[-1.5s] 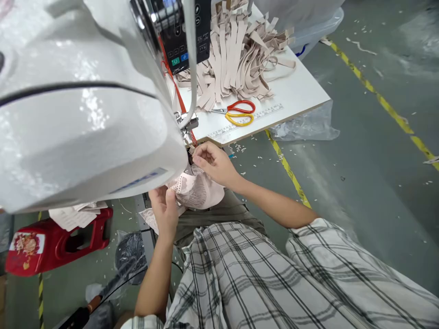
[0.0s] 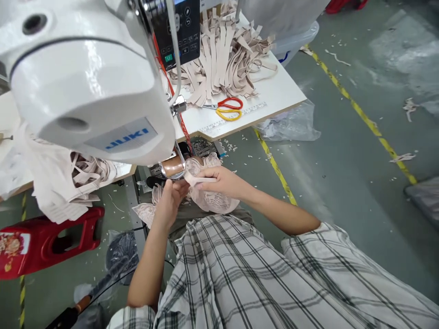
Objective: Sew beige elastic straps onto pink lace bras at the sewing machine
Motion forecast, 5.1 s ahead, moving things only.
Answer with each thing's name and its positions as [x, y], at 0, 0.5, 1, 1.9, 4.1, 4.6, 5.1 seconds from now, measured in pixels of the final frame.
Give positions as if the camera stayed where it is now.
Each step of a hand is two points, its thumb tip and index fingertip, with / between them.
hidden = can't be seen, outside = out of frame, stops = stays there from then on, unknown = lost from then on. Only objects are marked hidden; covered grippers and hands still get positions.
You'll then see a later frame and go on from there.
pink lace bra: [209, 192] [187, 199] [197, 183] [183, 193] [208, 172] [208, 176] [208, 181]
left hand: [172, 178]/[193, 184] [24, 194]/[46, 189] unknown
right hand: [195, 187]/[191, 186] [214, 189]/[214, 192] [207, 176]/[208, 173] [192, 179]/[193, 179] [196, 191]/[197, 187] unknown

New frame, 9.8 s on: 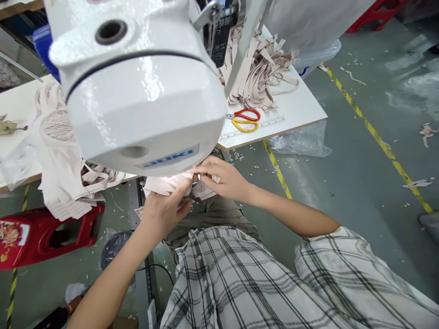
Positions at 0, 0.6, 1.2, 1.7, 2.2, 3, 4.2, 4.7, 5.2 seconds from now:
pink lace bra: [175, 185] [176, 186] [189, 186] [188, 183] [184, 183] [233, 194] hidden hidden [215, 182]
red and yellow handled scissors: [242, 119] [242, 119] [242, 119] [242, 119] [242, 119] [242, 119] [242, 119] [251, 147] [272, 212]
left hand: [187, 198]/[191, 179] [192, 190]/[187, 172] [193, 189]/[188, 172] [193, 190]/[188, 170] [195, 193]/[182, 170] [215, 220]/[215, 209] unknown
right hand: [203, 176]/[191, 171] [185, 152]/[181, 144] unknown

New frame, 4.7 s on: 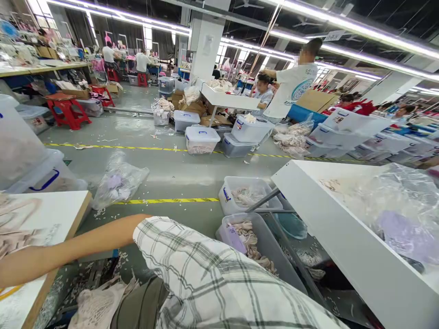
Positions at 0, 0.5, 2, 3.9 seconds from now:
red and yellow handled scissors: [74, 307] [131, 325] outside outside

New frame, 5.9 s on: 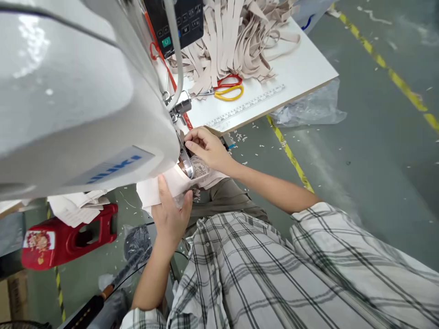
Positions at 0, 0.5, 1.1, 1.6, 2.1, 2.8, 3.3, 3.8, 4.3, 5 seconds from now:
pink lace bra: [175, 181] [175, 181] [173, 179] [197, 187] [212, 184] [209, 188] [208, 187] [248, 199] [209, 181] [209, 181]
pink lace bra: [159, 213] [159, 213] [159, 213] [159, 213] [159, 213] [159, 213] [159, 213] [159, 213] [164, 212] [220, 236]
left hand: [191, 192]/[161, 174] [194, 190]/[167, 171] [197, 190]/[169, 169] [228, 208]/[206, 186] [220, 213]/[210, 191] [211, 214]/[214, 219] [208, 213]/[213, 216] unknown
right hand: [186, 143]/[186, 143] [194, 157]/[194, 157] [189, 173]/[193, 161] [217, 181]/[209, 180] [221, 185]/[217, 186] [221, 209]/[223, 211] [221, 208]/[220, 209] [297, 184]/[275, 180] [244, 167]/[245, 159] [225, 236]/[240, 233]

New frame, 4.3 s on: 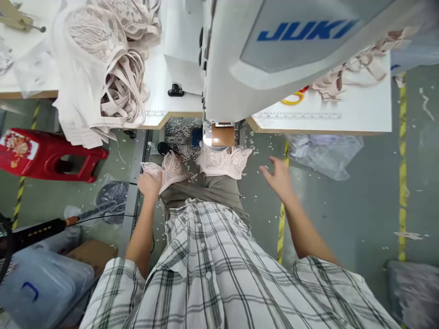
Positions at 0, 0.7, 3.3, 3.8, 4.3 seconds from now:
pink lace bra: [167, 171] [259, 200] hidden hidden hidden
left hand: [165, 173]/[163, 175] [223, 171]/[223, 172] [221, 137]/[228, 132] stops
right hand: [260, 168]/[265, 161] [240, 207]/[250, 212] unknown

